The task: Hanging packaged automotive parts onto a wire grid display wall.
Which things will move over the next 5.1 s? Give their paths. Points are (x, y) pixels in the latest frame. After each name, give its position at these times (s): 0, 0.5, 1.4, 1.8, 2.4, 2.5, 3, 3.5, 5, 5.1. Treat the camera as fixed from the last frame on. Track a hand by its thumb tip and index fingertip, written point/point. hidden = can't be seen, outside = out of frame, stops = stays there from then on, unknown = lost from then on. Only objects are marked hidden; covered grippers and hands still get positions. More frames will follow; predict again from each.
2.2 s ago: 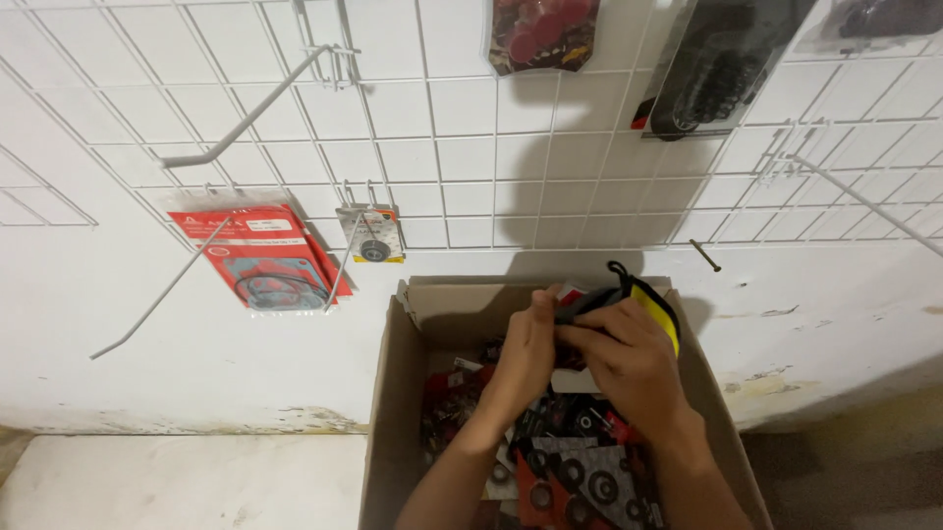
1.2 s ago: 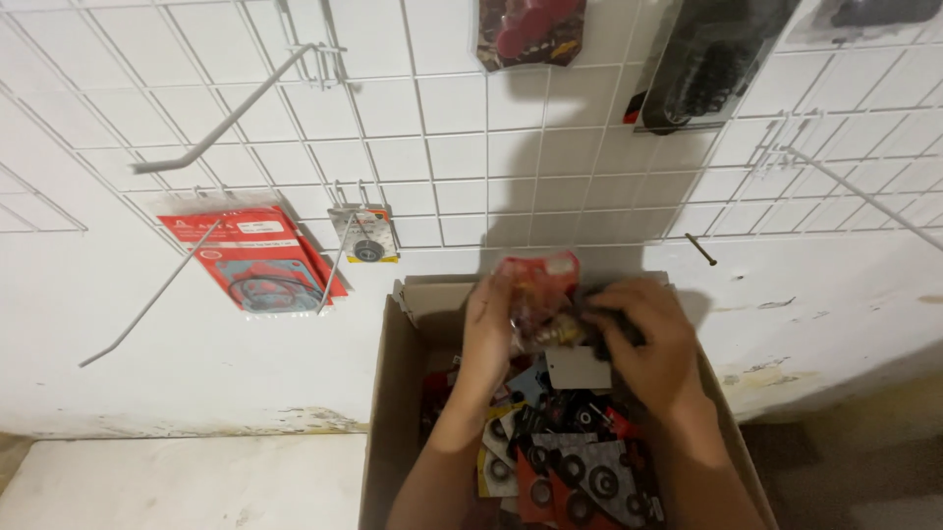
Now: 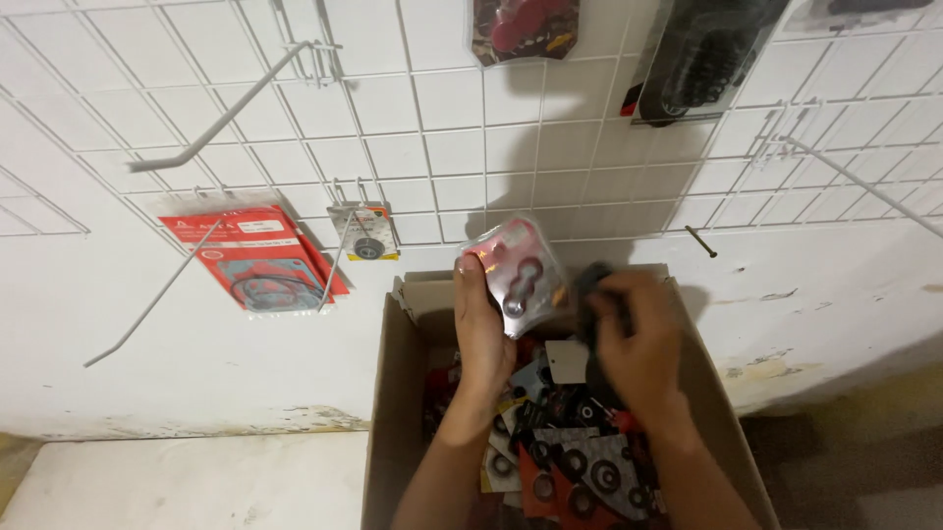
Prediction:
red blister pack of roller weights: (516, 274) (550, 283) (521, 280) (557, 298) (570, 303) (575, 301) (562, 309) (533, 309) (534, 298) (526, 301)
gray and yellow cleaning cloth: (597, 317) (593, 357) (583, 380) (568, 350) (584, 333) (590, 340) (578, 341) (591, 328) (541, 373) (565, 352)
left hand: (466, 251)/(470, 237) (531, 268)/(519, 268) (518, 275)/(514, 278) (543, 277)/(565, 286) (565, 281)/(584, 283) (571, 276)/(590, 286) (562, 275)/(577, 293) (505, 265)/(538, 264) (541, 278)/(566, 271) (540, 276)/(564, 272)
right hand: (597, 296)/(600, 289) (599, 290)/(607, 290) (560, 362)/(567, 336) (548, 326)/(557, 319) (575, 309)/(587, 307) (536, 336)/(550, 327) (578, 301)/(586, 296) (581, 299)/(593, 296) (532, 361)/(529, 346) (573, 323)/(566, 312)

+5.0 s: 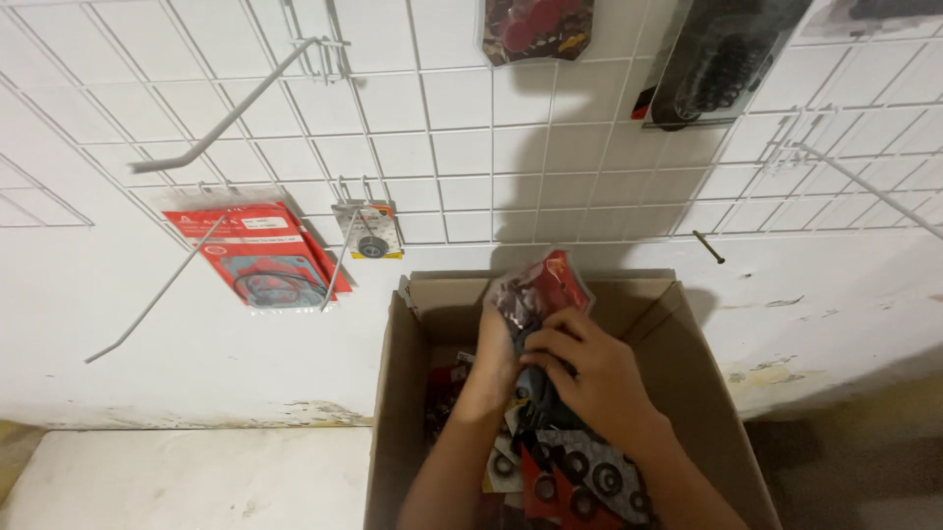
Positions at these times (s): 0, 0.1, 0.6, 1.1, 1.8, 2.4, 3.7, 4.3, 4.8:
red blister pack of roller weights: (536, 299) (528, 301) (561, 320) (552, 316) (556, 297) (550, 283) (539, 265) outside outside
gray and yellow cleaning cloth: (542, 375) (566, 354) (601, 328) (606, 332) (593, 364) (591, 298) (498, 483) stops
left hand: (543, 279)/(569, 271) (542, 276)/(567, 273) (561, 286)/(582, 290) (552, 277)/(572, 282) (532, 272)/(525, 238) (545, 287)/(572, 278) (495, 238)/(504, 228) outside outside
right hand: (533, 362)/(530, 347) (575, 325)/(569, 314) (593, 289)/(603, 290) (638, 276)/(642, 271) (590, 299)/(617, 303) (588, 335)/(579, 295) (650, 264)/(598, 250) (775, 19)/outside outside

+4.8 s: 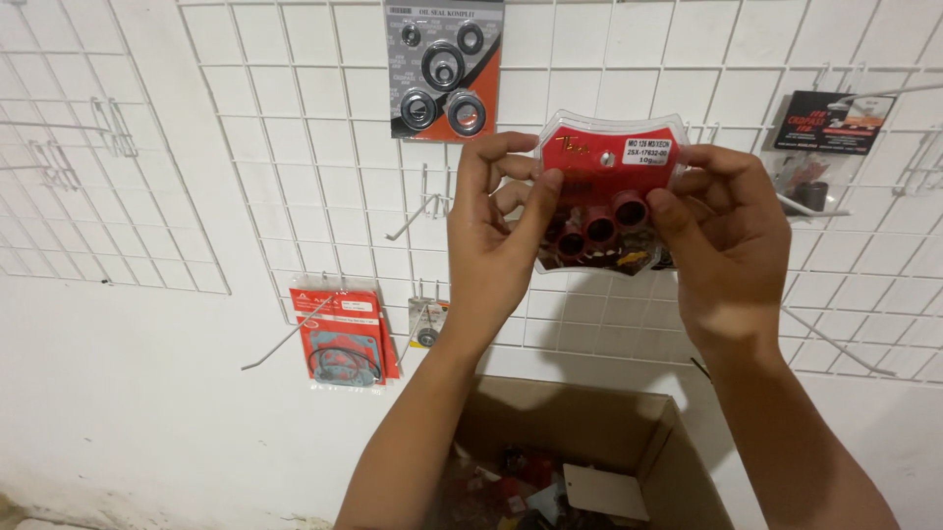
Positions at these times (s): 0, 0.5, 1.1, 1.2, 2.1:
red blister pack of roller weights: (606, 194) (592, 193) (584, 178) (585, 178) (576, 206)
left hand: (554, 181)/(532, 139) (551, 179)/(534, 154) (551, 186)/(541, 146) (553, 186)/(541, 144) (546, 221)/(529, 183)
right hand: (657, 203)/(680, 152) (635, 182)/(663, 151) (614, 177)/(640, 152) (615, 176)/(639, 152) (596, 214)/(634, 182)

